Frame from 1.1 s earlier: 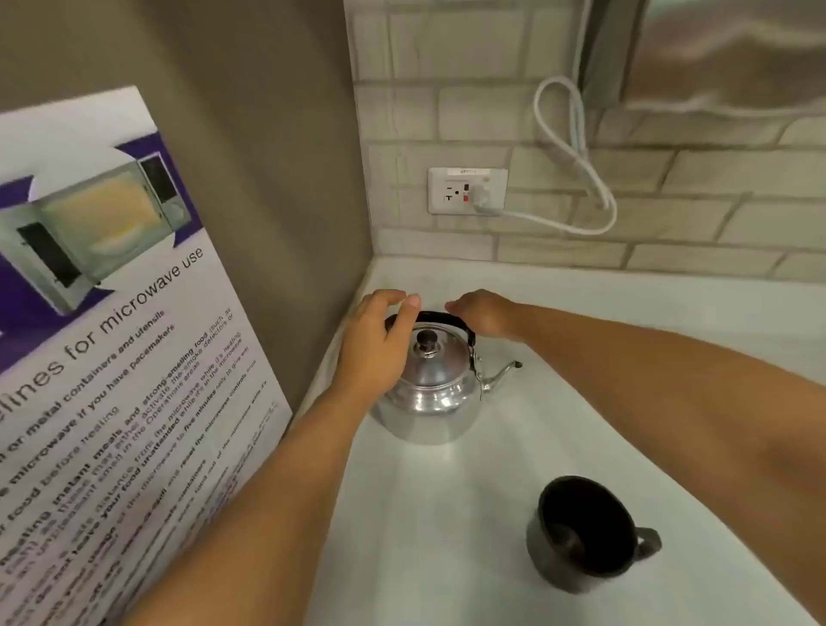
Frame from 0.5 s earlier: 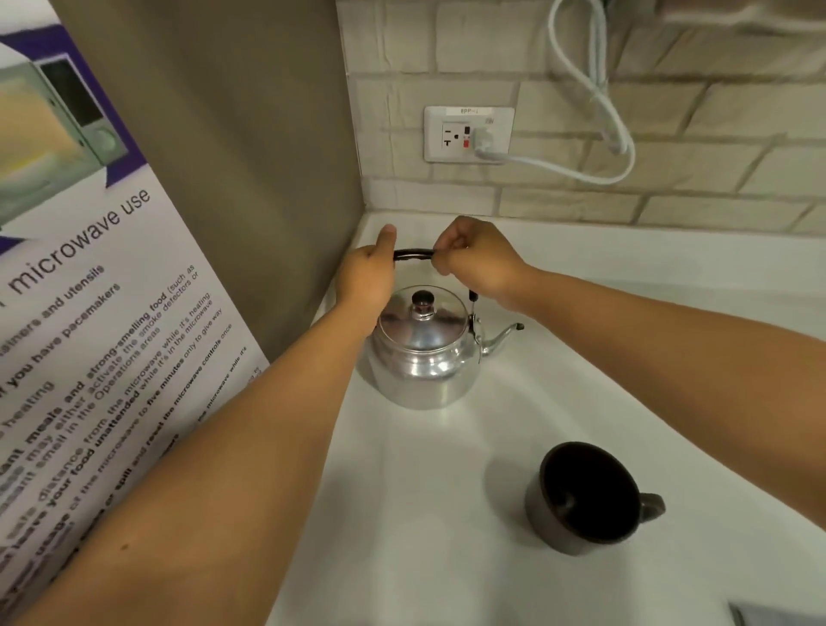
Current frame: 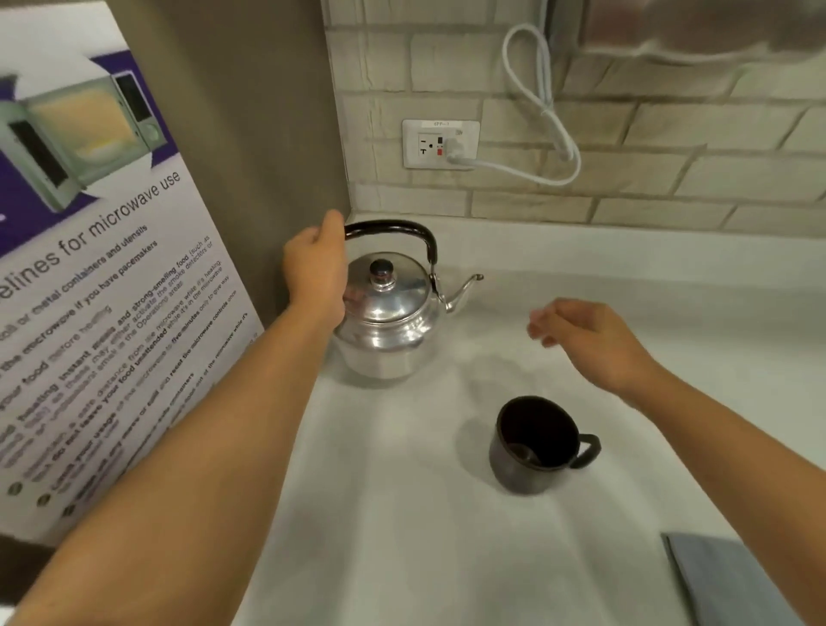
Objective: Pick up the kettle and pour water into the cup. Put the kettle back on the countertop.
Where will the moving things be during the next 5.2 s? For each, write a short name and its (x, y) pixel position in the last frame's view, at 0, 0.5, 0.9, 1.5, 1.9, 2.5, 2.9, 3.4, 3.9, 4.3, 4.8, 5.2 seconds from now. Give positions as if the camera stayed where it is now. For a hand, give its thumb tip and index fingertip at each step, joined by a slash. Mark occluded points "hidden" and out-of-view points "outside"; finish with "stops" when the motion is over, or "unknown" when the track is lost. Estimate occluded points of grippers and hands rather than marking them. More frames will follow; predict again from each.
silver kettle with black handle: (383, 318) (384, 399) (392, 409) (418, 383) (429, 380) (433, 372) (412, 386) (404, 376) (401, 325) (398, 318) (397, 320) (398, 325)
left hand: (336, 223)/(330, 247) (354, 264)/(335, 289) (403, 272)/(380, 306) (462, 252)/(433, 289) (486, 247)/(461, 289) (497, 235)/(472, 276) (443, 248)/(417, 283) (375, 240)/(363, 264) (373, 209)/(371, 236) (375, 228)/(367, 246) (362, 231)/(367, 245) (366, 257)/(377, 263)
right hand: (533, 311)/(531, 338) (569, 402)/(570, 443) (571, 402)/(593, 456) (570, 399)/(588, 449) (570, 401)/(587, 448) (569, 400)/(586, 447) (570, 400)/(585, 449) (562, 398)/(571, 440) (468, 214)/(464, 231) (421, 248)/(425, 261) (425, 242)/(431, 245) (435, 262)/(434, 269)

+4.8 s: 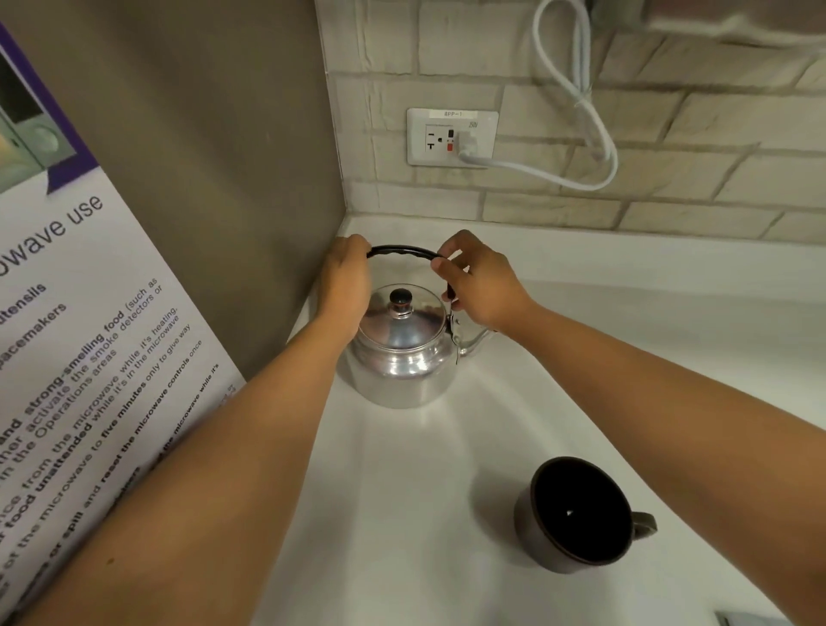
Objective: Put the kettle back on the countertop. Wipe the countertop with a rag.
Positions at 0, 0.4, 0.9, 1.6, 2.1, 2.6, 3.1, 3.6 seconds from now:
gray folded rag: (751, 620) (751, 620) (751, 620) (699, 530) (659, 512) (414, 474) (528, 602) (684, 617)
left hand: (361, 244)/(367, 261) (365, 270)/(377, 277) (386, 265)/(367, 248) (461, 594)/(427, 512) (458, 593)/(427, 514) (361, 585)/(366, 524) (389, 599)/(375, 520) (407, 583)/(396, 513)
right hand: (436, 259)/(442, 261) (445, 278)/(443, 286) (513, 294)/(501, 290) (686, 564)/(683, 503) (644, 572)/(639, 508) (371, 536)/(382, 471) outside/(492, 617) outside/(684, 601)

